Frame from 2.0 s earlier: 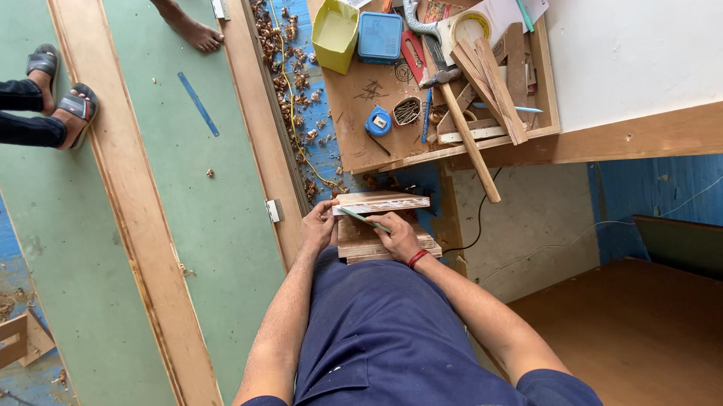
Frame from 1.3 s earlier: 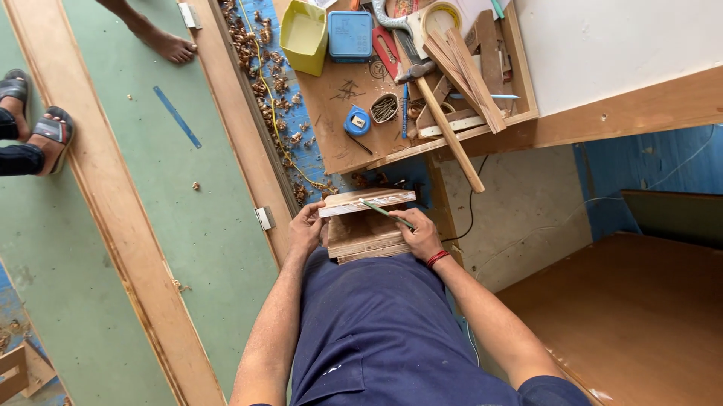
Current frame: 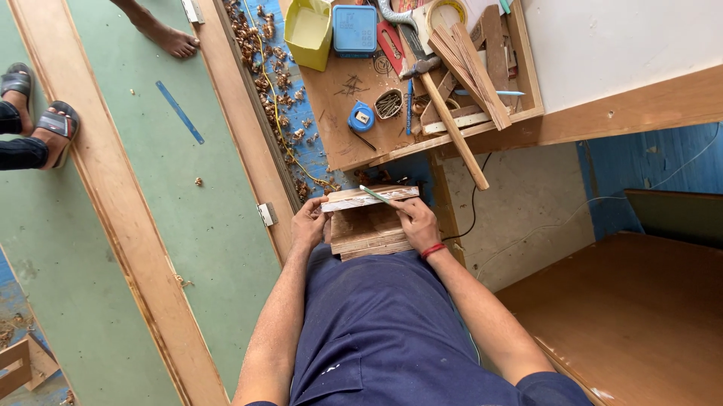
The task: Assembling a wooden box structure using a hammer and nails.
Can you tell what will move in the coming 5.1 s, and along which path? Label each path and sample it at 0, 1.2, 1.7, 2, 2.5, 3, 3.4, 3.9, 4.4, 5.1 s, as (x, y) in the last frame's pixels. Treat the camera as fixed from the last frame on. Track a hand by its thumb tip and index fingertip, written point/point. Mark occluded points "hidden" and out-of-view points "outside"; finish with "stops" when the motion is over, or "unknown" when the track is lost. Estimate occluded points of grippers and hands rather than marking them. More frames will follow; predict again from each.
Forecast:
green toothbrush: (381, 197) (387, 205) (409, 208) (421, 202) (416, 188) (399, 199) (420, 199) (436, 196) (432, 192) (396, 211)
right hand: (399, 210)/(391, 202) (399, 218)/(393, 209) (427, 221)/(419, 210) (431, 216)/(429, 204) (428, 203)/(424, 191) (414, 212)/(408, 203) (430, 216)/(427, 204) (444, 212)/(443, 199) (445, 211)/(439, 201) (423, 224)/(411, 215)

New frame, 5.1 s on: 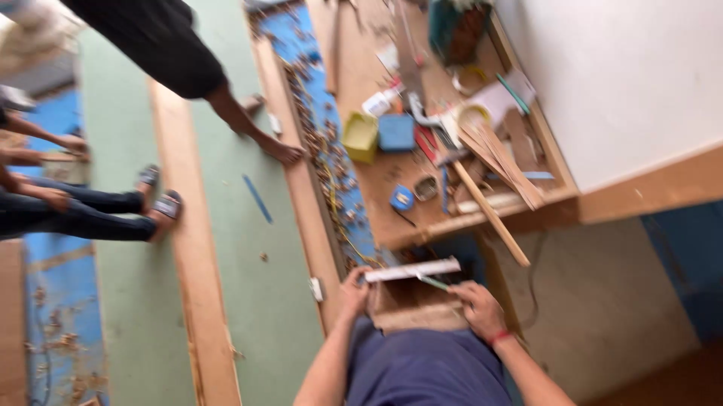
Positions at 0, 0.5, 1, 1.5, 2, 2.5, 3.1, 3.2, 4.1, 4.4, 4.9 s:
green toothbrush: (437, 284) (452, 279) (471, 274) (452, 272) (369, 140) (370, 128) stops
plywood board: (411, 271) (411, 267) (405, 266) (407, 269) (410, 269) (406, 274) (409, 269) (407, 269) (398, 268) (399, 261) (399, 259)
thin wooden strip: (511, 165) (511, 165) (511, 165) (511, 165) (511, 165) (511, 165) (509, 163) (505, 165) (396, 261) (399, 265) (400, 266)
left hand: (370, 277)/(369, 268) (370, 273)/(368, 264) (371, 276)/(365, 264) (371, 278)/(365, 267) (377, 286)/(366, 267) (375, 291)/(367, 273) (373, 283)/(367, 267) (373, 282)/(364, 263) (359, 274)/(358, 266) (358, 274)/(359, 266) (364, 278)/(357, 266)
right hand: (464, 298)/(451, 289) (468, 287)/(463, 278) (487, 291)/(482, 280) (470, 293)/(466, 278) (381, 144)/(381, 136) (436, 167)/(427, 165) (514, 214)/(519, 200) (520, 202)/(531, 188) (442, 262)/(434, 252) stops

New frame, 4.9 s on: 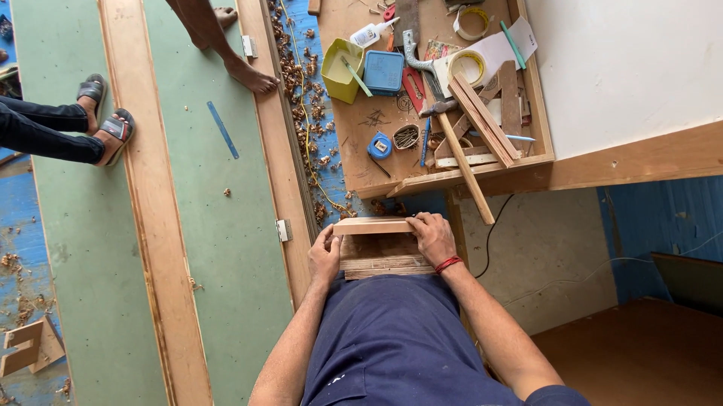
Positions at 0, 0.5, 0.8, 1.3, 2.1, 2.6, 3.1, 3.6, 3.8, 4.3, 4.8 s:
plywood board: (374, 221) (374, 222) (375, 220) (375, 221) (379, 220) (380, 218) (384, 222) stops
left hand: (336, 238)/(331, 225) (328, 232)/(325, 227) (327, 228)/(327, 228) (327, 229)/(326, 229) (338, 233)/(337, 220) (338, 231)/(334, 218) (346, 233)/(338, 222) stops
right hand: (415, 230)/(409, 220) (421, 234)/(419, 215) (420, 234)/(419, 218) (422, 233)/(420, 219) (420, 231)/(419, 217) (422, 232)/(420, 218) (427, 231)/(423, 217) stops

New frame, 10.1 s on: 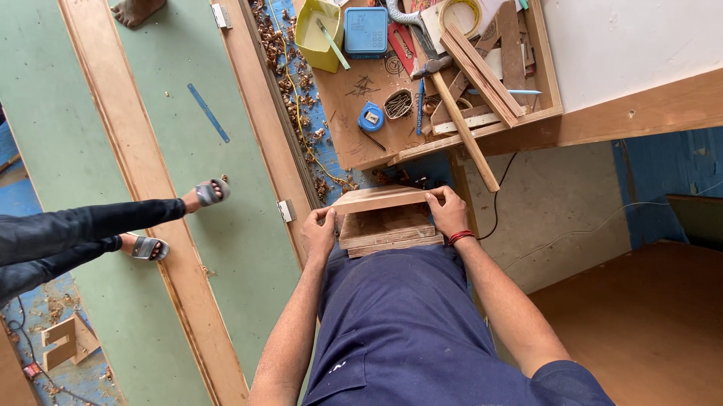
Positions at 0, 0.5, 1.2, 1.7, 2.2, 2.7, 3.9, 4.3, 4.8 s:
wooden-handled hammer: (461, 125) (461, 125) (461, 125) (461, 125) (461, 125) (461, 125) (460, 124) (460, 124) (420, 167)
left hand: (332, 210)/(329, 209) (340, 215)/(334, 201) (340, 213)/(335, 202) (340, 214)/(337, 201) (341, 215)/(337, 201) (340, 215)/(338, 202) (344, 216)/(337, 199) (363, 216)/(354, 195) (366, 217)/(366, 195)
right hand: (428, 193)/(431, 194) (424, 203)/(424, 187) (429, 202)/(425, 188) (429, 204)/(425, 187) (429, 203)/(425, 189) (429, 204)/(425, 190) (459, 150)/(473, 125) (462, 148)/(470, 132) (429, 195)/(438, 192)

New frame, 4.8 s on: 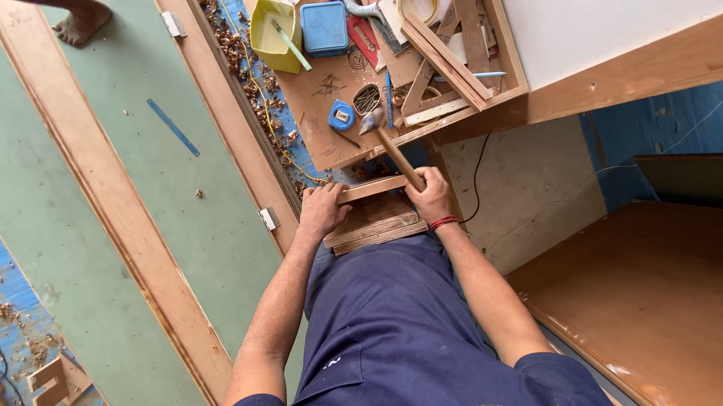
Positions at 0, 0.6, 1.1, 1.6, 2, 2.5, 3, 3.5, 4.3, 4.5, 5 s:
plywood board: (372, 186) (365, 185) (353, 191) (355, 188) (364, 185) (336, 190) (337, 187) (347, 191) (344, 200) stops
thin wooden strip: (371, 189) (364, 192) (356, 200) (358, 200) (363, 193) (354, 192) (350, 195) (357, 196) (355, 204) stops
wooden-handled hammer: (395, 152) (390, 154) (391, 157) (392, 160) (392, 155) (392, 150) (389, 155) (435, 195) (444, 241) (436, 238) (430, 233)
small nail: (302, 118) (302, 118) (302, 118) (302, 113) hidden hidden hidden hidden hidden hidden (407, 194)
left hand: (349, 209)/(345, 187) (351, 208)/(346, 191) (311, 142)/(307, 141) (302, 118)/(296, 120) (353, 152)/(351, 150) (383, 178)/(385, 164) (385, 182)/(389, 177) (385, 186)/(387, 180) (394, 192)/(399, 190) stops
right hand: (408, 179)/(417, 174) (395, 182)/(406, 179) (395, 186)/(407, 180) (397, 186)/(408, 181) (396, 183)/(408, 177) (397, 179)/(408, 172) (393, 182)/(400, 177) (431, 227)/(440, 223) (441, 267)/(442, 274) (437, 267)/(436, 263) (432, 267)/(443, 242)

